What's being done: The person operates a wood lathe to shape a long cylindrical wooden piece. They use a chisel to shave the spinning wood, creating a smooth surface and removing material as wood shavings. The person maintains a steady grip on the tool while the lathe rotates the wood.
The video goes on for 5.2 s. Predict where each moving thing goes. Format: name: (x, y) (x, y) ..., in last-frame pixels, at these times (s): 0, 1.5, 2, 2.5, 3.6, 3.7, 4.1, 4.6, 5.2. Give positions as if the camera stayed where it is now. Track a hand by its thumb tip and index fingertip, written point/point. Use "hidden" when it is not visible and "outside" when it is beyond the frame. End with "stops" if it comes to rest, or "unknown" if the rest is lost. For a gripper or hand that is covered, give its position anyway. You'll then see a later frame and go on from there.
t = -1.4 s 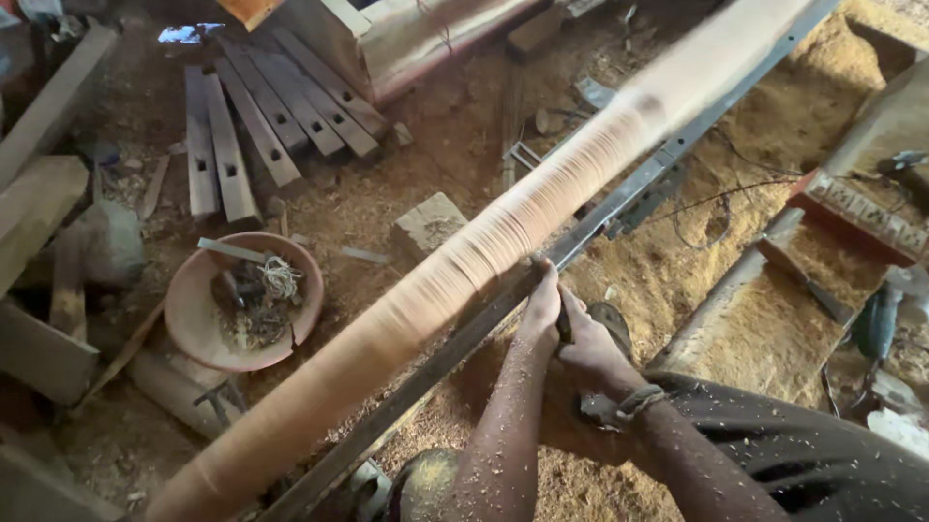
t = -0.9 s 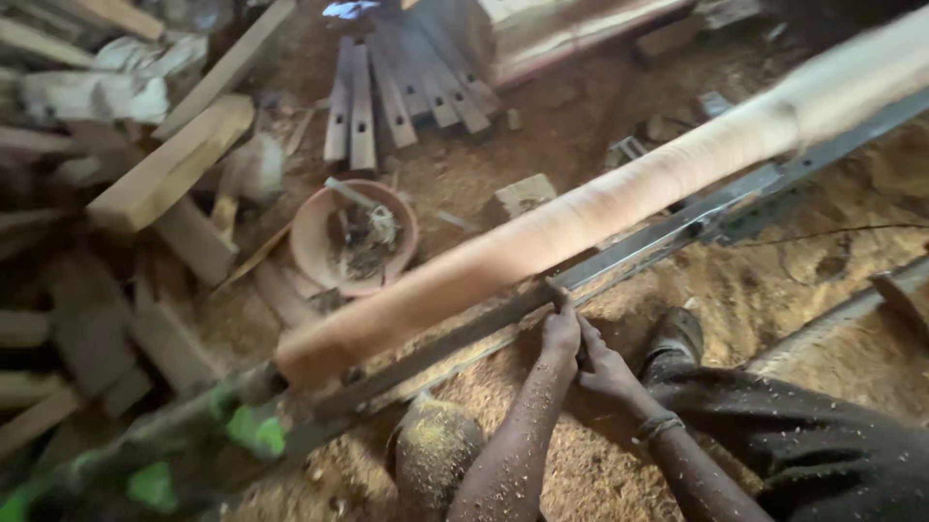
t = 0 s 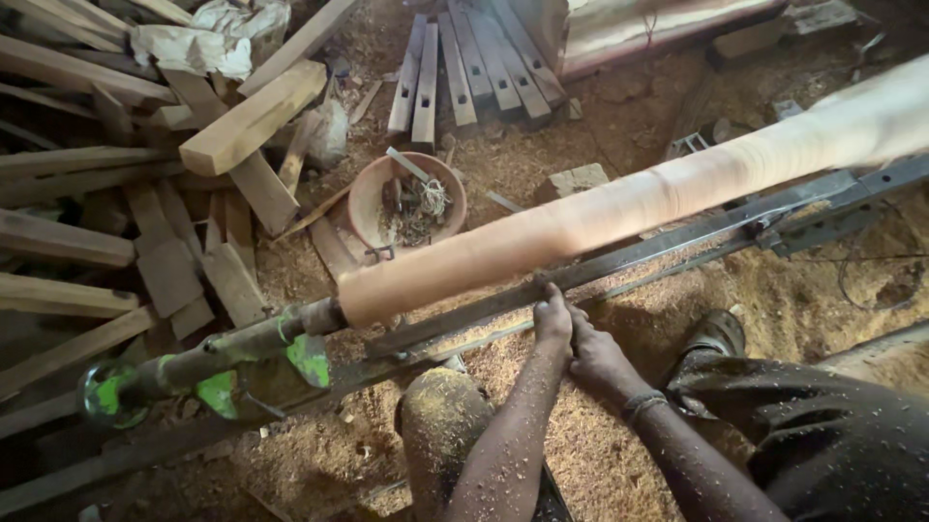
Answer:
wood turning chisel: (559, 307) (530, 308) (519, 306) (510, 306) (488, 310) (487, 316) (479, 317) (468, 316) (463, 317)
left hand: (548, 285)/(572, 310) (526, 294)/(547, 320) (518, 297)/(536, 322) (511, 298)/(529, 321) (491, 306)/(510, 330) (489, 307)/(508, 329) (484, 308)/(506, 330) (474, 301)/(492, 315) (471, 311)/(489, 326)
right hand: (557, 356)/(566, 304) (539, 364)/(546, 309) (532, 366)/(535, 312) (520, 370)/(525, 316) (500, 378)/(504, 317) (498, 380)/(502, 319) (495, 375)/(497, 320) (484, 368)/(486, 311) (480, 378)/(481, 319)

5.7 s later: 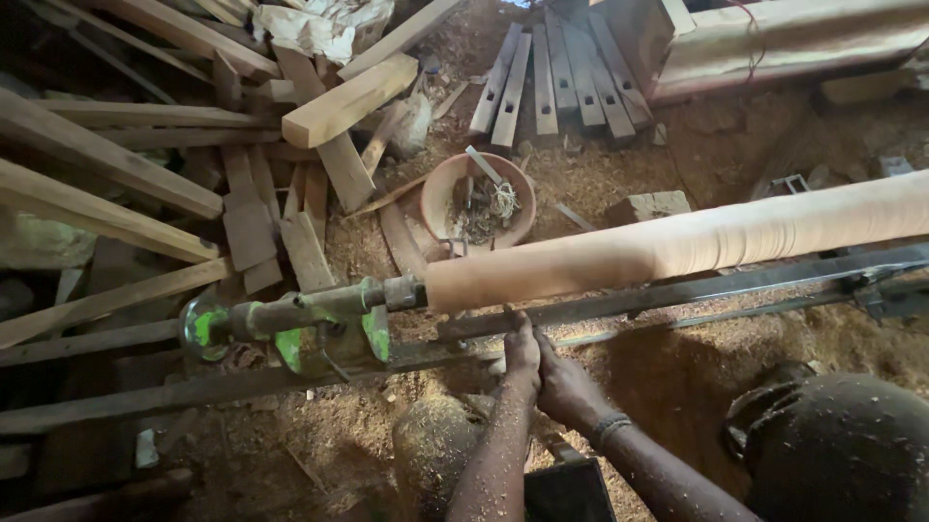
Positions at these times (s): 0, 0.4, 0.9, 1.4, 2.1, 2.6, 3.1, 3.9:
wood turning chisel: (514, 316) (506, 315) (500, 315) (497, 318) (490, 321) (483, 335) (477, 323) (469, 324)
left hand: (521, 312)/(537, 331) (514, 311)/(533, 333) (510, 314)/(527, 331) (507, 315)/(524, 329) (498, 317)/(518, 335) (483, 323)/(495, 330) (482, 323)/(470, 334) (475, 314)/(461, 312)
right hand: (529, 378)/(541, 320) (522, 378)/(535, 321) (513, 380)/(529, 319) (503, 384)/(520, 318) (504, 381)/(516, 322) (484, 384)/(496, 326) (482, 385)/(489, 318) (480, 383)/(487, 321)

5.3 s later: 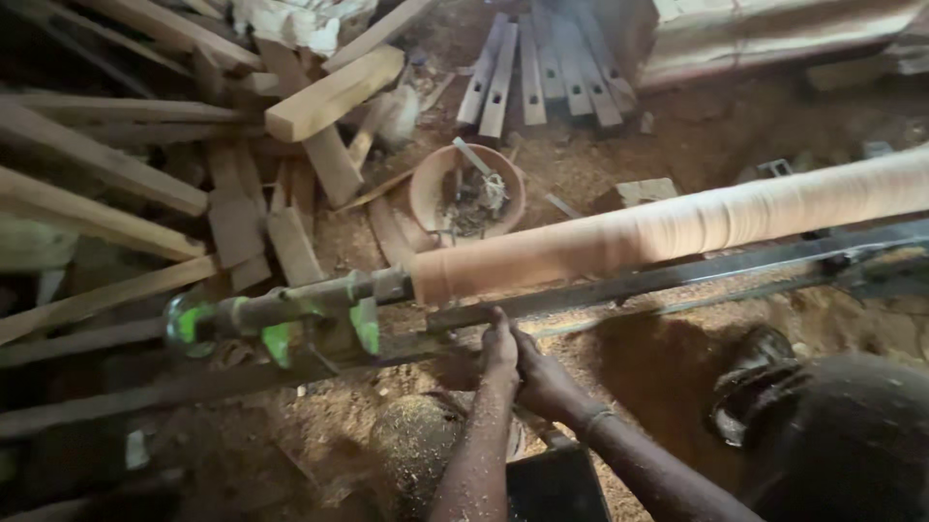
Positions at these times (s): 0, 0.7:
wood turning chisel: (501, 319) (593, 317)
left hand: (496, 310)/(515, 325) (602, 305)/(607, 325)
right hand: (502, 380)/(510, 318) (598, 377)/(609, 323)

